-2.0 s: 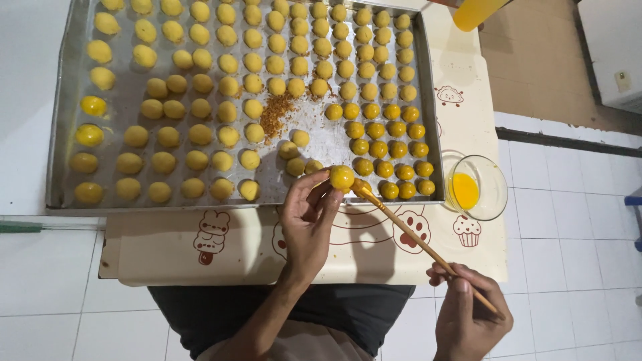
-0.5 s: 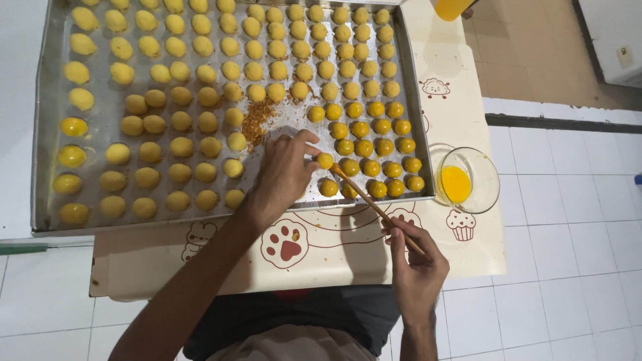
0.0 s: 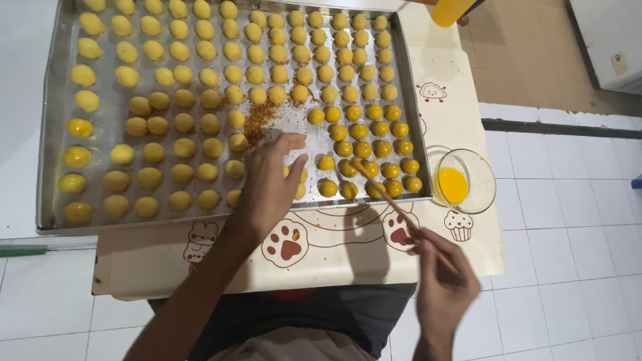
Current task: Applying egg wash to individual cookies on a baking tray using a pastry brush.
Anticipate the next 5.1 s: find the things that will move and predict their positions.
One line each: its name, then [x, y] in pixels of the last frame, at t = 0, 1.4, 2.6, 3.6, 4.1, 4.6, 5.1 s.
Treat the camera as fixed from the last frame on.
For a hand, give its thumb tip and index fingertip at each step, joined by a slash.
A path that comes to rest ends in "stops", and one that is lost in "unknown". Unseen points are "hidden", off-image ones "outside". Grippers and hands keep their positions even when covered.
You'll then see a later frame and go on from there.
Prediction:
wooden-handled pastry brush: [406, 219] [508, 235] stops
round yellow cookie dough ball: [299, 191] [296, 189] [285, 188] [294, 185] [307, 188] stops
left hand: [306, 158]/[305, 142] [299, 200]/[281, 187] [289, 201]/[276, 188] [294, 198]/[283, 182] [310, 202]/[295, 180] [310, 202]/[303, 179] [309, 202]/[301, 175]
right hand: [421, 242]/[423, 230] [531, 244]/[518, 237] [539, 249]/[527, 245] [544, 251]/[529, 242] [526, 257]/[524, 243] [528, 264]/[526, 249] [539, 273]/[534, 255]

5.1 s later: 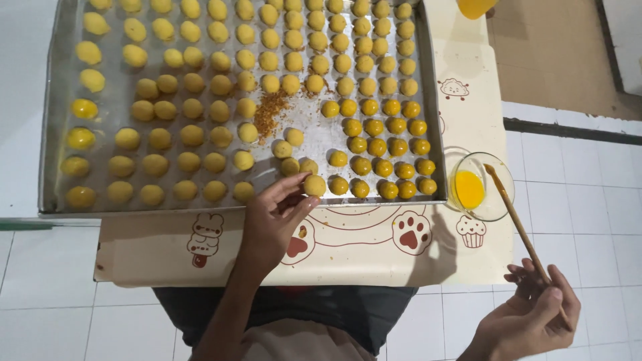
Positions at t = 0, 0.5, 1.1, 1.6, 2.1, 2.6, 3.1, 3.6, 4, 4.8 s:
wooden-handled pastry brush: [528, 245] [399, 231] [391, 234] [396, 239] [396, 234] [393, 244] [394, 242] [391, 246] [398, 245] [393, 249]
left hand: [318, 201]/[312, 172] [310, 198]/[296, 174] [305, 198]/[295, 175] [308, 198]/[298, 176] [301, 194]/[299, 180] [301, 190]/[300, 170] [304, 194]/[299, 165] [303, 194]/[302, 173] [308, 199]/[300, 182] [305, 198]/[301, 171]
right hand: [555, 290]/[550, 271] [443, 269]/[433, 253] [438, 272]/[428, 260] [444, 278]/[432, 265] [444, 274]/[433, 259] [435, 281]/[425, 268] [439, 281]/[428, 267] [437, 285]/[427, 273] [440, 287]/[432, 271] [434, 297]/[427, 277]

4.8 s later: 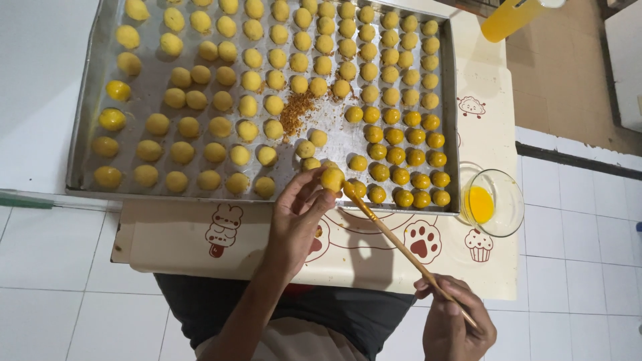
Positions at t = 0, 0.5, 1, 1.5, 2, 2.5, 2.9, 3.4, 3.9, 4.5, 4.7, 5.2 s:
wooden-handled pastry brush: [409, 255] [407, 244] [405, 247] [403, 248] [408, 249] [429, 248] [414, 262] [420, 267] [414, 269] [428, 266] [421, 264] [421, 265]
right hand: [448, 304]/[441, 285] [440, 287]/[435, 270] [444, 291]/[437, 275] [444, 291]/[433, 277] [446, 292]/[438, 278] [470, 294]/[462, 276] [457, 301]/[439, 284] [467, 306]/[443, 288] [459, 305]/[436, 285] [475, 308]/[457, 287] [465, 309]/[449, 289] [463, 307]/[445, 289]

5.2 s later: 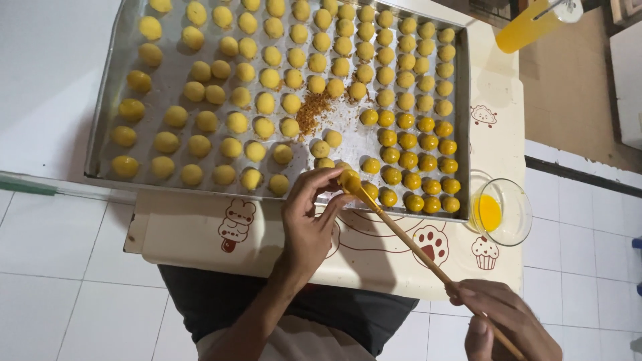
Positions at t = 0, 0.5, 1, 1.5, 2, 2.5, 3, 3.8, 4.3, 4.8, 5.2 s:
wooden-handled pastry brush: [436, 269] [439, 269] [440, 272] [436, 263] [433, 263] [437, 257] [456, 267] [473, 266] [474, 257] [478, 260] [455, 270]
round yellow cookie dough ball: [349, 180] [350, 180] [346, 177] [346, 178] [348, 178] [353, 183] [355, 190] [359, 199] [359, 197] [359, 195] [352, 187]
left hand: [350, 196]/[339, 168] [346, 195]/[340, 168] [342, 191]/[334, 171] [339, 194]/[336, 171] [344, 193]/[338, 171] [348, 198]/[341, 172] [350, 206]/[346, 177] [351, 213]/[351, 185] [352, 210]/[351, 183] [353, 210]/[349, 182] [348, 200]/[340, 179]
right hand: [479, 312]/[460, 293] [483, 312]/[464, 294] [487, 314]/[469, 299] [481, 305]/[467, 290] [479, 309]/[467, 291] [494, 307]/[478, 289] [516, 312]/[493, 291] [538, 308]/[519, 294] [544, 288]/[511, 281] [542, 299]/[516, 286] [510, 313]/[491, 297]

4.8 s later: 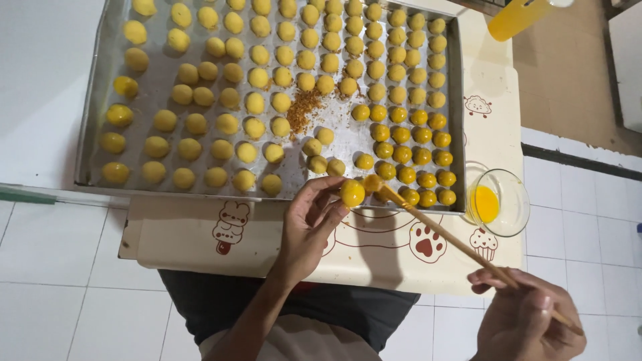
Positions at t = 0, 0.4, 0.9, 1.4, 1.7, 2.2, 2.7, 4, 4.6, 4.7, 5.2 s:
wooden-handled pastry brush: [473, 255] [451, 265] [443, 265] [454, 269] [441, 272] [451, 272] [449, 264] [432, 197] [431, 198] [433, 198] [429, 190]
round yellow cookie dough ball: [352, 193] [344, 185] [345, 182] [348, 182] [343, 184] [341, 184] [343, 188] [366, 141] [372, 138] [374, 137] [368, 136]
left hand: [346, 208]/[342, 180] [341, 199]/[333, 177] [342, 197]/[337, 178] [345, 201]/[333, 175] [342, 201]/[328, 176] [338, 201]/[329, 176] [337, 205]/[330, 177] [364, 155]/[362, 119] [369, 142]/[373, 128] [371, 142]/[374, 129] [366, 149]/[365, 120]
right hand: [538, 292]/[512, 280] [506, 307]/[487, 292] [493, 306]/[478, 290] [512, 316]/[501, 300] [496, 319]/[484, 304] [505, 315]/[492, 302] [505, 305]/[491, 297] [467, 222]/[458, 214] [469, 221]/[455, 217] [469, 220]/[457, 217] [463, 213]/[453, 207]

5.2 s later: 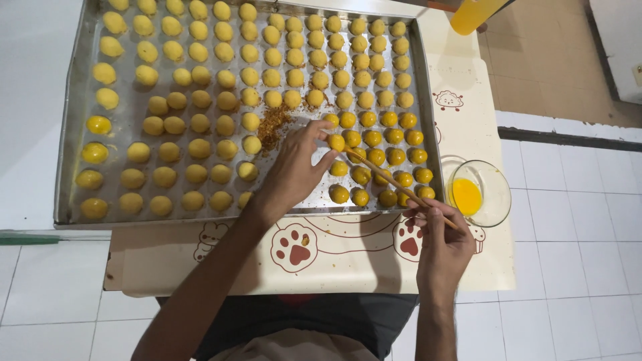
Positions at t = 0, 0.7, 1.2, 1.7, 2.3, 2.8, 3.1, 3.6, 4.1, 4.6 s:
wooden-handled pastry brush: [400, 188] [395, 181] [406, 188] [418, 218] [412, 228] [416, 230] [425, 236] [404, 201] [398, 190] [398, 192]
left hand: [336, 155]/[332, 127] [327, 154]/[327, 125] [331, 158]/[326, 121] [313, 179]/[313, 154] [307, 194]/[316, 173] [308, 194]/[305, 170] [317, 190]/[308, 167] [309, 187]/[299, 162] [313, 189]/[303, 173] [311, 190]/[302, 173]
right hand: [435, 207]/[425, 202] [416, 194]/[410, 187] [431, 207]/[427, 199] [450, 237]/[441, 232] [447, 248]/[438, 242] [452, 251]/[441, 245] [463, 259]/[449, 254] [434, 221]/[428, 215] [426, 204]/[418, 198] [427, 204]/[419, 198]

